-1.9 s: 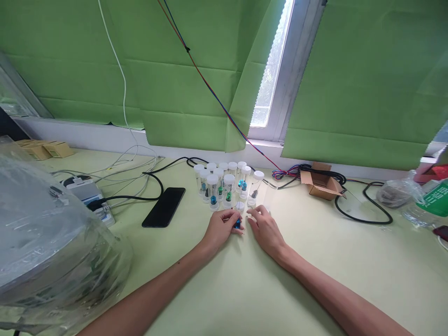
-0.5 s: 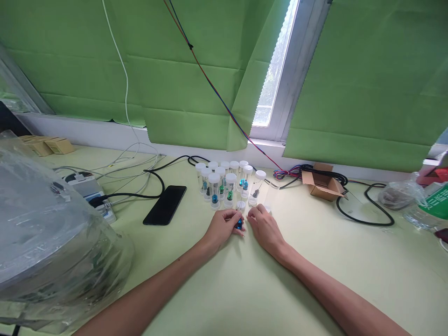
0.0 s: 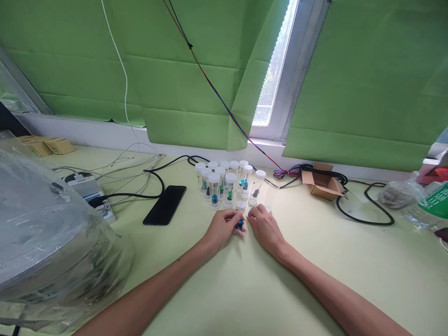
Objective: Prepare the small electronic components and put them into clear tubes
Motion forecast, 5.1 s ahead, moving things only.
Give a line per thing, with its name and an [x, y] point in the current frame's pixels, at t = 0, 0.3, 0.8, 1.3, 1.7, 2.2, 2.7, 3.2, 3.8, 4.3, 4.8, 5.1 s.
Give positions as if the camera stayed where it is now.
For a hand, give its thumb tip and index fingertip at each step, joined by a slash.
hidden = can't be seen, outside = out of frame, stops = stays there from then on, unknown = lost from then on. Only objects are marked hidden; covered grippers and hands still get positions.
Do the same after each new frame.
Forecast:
right hand: [251, 216]/[250, 219] [251, 216]/[249, 219] [252, 214]/[249, 218] [250, 218]/[246, 223] [249, 219]/[246, 223] [248, 218]/[245, 223] [248, 218]/[245, 222] [259, 210]/[253, 203] [257, 215]/[249, 206] [258, 216]/[252, 214] [264, 220]/[257, 221] [264, 221]/[257, 222]

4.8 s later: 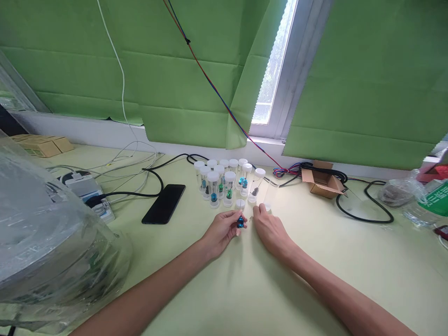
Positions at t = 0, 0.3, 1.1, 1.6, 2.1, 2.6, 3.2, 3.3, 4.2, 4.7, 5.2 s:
right hand: [263, 219]/[257, 220] [263, 219]/[257, 220] [248, 207]/[247, 206] [246, 210]/[246, 211] [246, 210]/[246, 212] [246, 209]/[246, 210] [247, 209]/[248, 210] [247, 209]/[249, 210] [249, 208]/[251, 211] [248, 210]/[250, 212] [250, 212]/[250, 213]

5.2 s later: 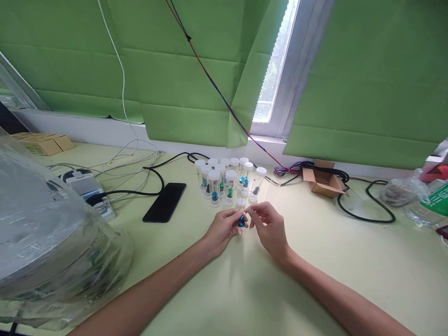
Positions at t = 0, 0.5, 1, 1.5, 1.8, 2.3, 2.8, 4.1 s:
right hand: [250, 211]/[251, 212] [253, 214]/[250, 213] [252, 220]/[247, 220] [253, 219]/[247, 221] [253, 220]/[246, 221] [252, 220]/[245, 224] [248, 220]/[249, 227] [246, 214]/[253, 224]

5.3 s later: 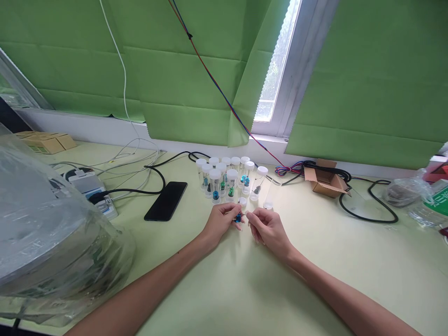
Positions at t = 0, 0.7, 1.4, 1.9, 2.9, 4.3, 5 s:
right hand: [248, 213]/[250, 226] [249, 213]/[253, 231] [249, 221]/[252, 231] [249, 221]/[249, 230] [248, 213]/[249, 225] [256, 208]/[250, 212] [253, 209]/[249, 219]

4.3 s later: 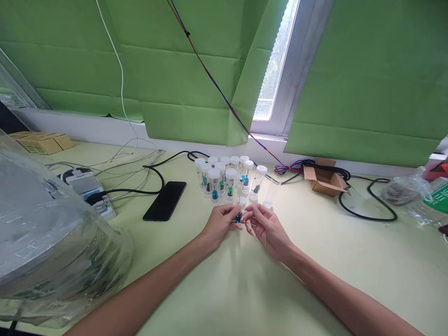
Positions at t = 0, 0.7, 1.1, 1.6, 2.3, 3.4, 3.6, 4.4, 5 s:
left hand: [244, 206]/[247, 214] [245, 206]/[246, 217] [246, 207]/[247, 217] [244, 206]/[246, 216] [243, 204]/[246, 214] [242, 205]/[245, 215] [243, 205]/[245, 215] [244, 205]/[246, 214] [251, 213]/[250, 210]

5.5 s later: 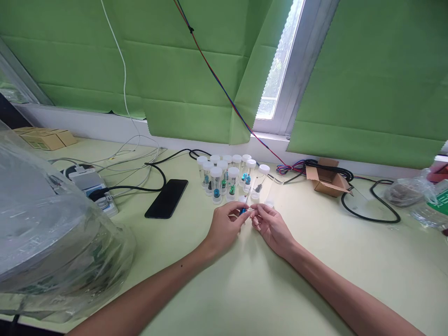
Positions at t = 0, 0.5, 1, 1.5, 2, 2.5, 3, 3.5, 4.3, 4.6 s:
left hand: [253, 211]/[253, 210] [251, 210]/[252, 209] [252, 210]/[252, 208] [249, 209]/[247, 207] [250, 211]/[244, 213] [249, 208]/[249, 209] [246, 202]/[249, 206] [245, 201]/[246, 201] [244, 201]/[245, 208] [244, 201]/[245, 202]

